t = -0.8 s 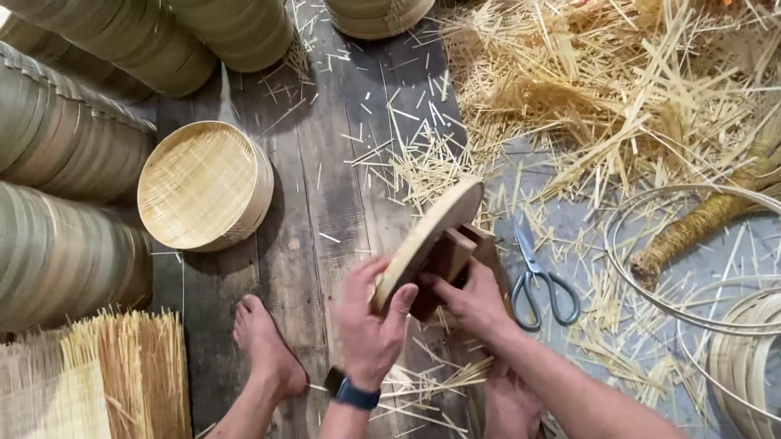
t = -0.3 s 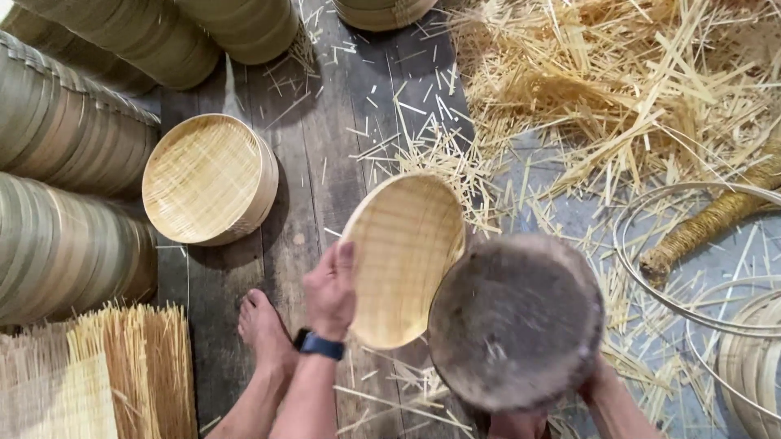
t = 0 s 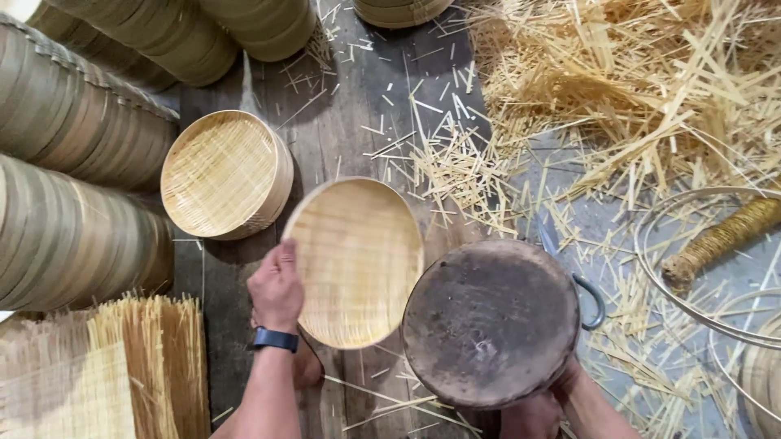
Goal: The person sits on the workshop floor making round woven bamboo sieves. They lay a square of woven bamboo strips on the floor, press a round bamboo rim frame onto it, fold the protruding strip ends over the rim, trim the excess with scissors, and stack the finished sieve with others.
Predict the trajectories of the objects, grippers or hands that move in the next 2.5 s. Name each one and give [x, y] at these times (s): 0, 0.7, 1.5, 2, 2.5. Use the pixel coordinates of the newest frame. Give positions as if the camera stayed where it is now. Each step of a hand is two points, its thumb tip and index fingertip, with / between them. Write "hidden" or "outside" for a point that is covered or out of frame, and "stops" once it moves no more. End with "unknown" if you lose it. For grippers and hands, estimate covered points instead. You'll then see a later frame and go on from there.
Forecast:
round woven bamboo sieve: [354, 262] [405, 282] [444, 289] [443, 275] [198, 170]
dark round wooden stool: [491, 323] [483, 309] hidden hidden [487, 310]
left hand: [286, 243]/[297, 250] [319, 255]/[328, 255] [489, 379]/[489, 344] [446, 367]/[455, 342] [233, 236]/[244, 224]
right hand: [535, 298]/[512, 293] [527, 323]/[537, 323] [510, 355]/[501, 344] [500, 364]/[492, 358] [530, 384]/[524, 381]

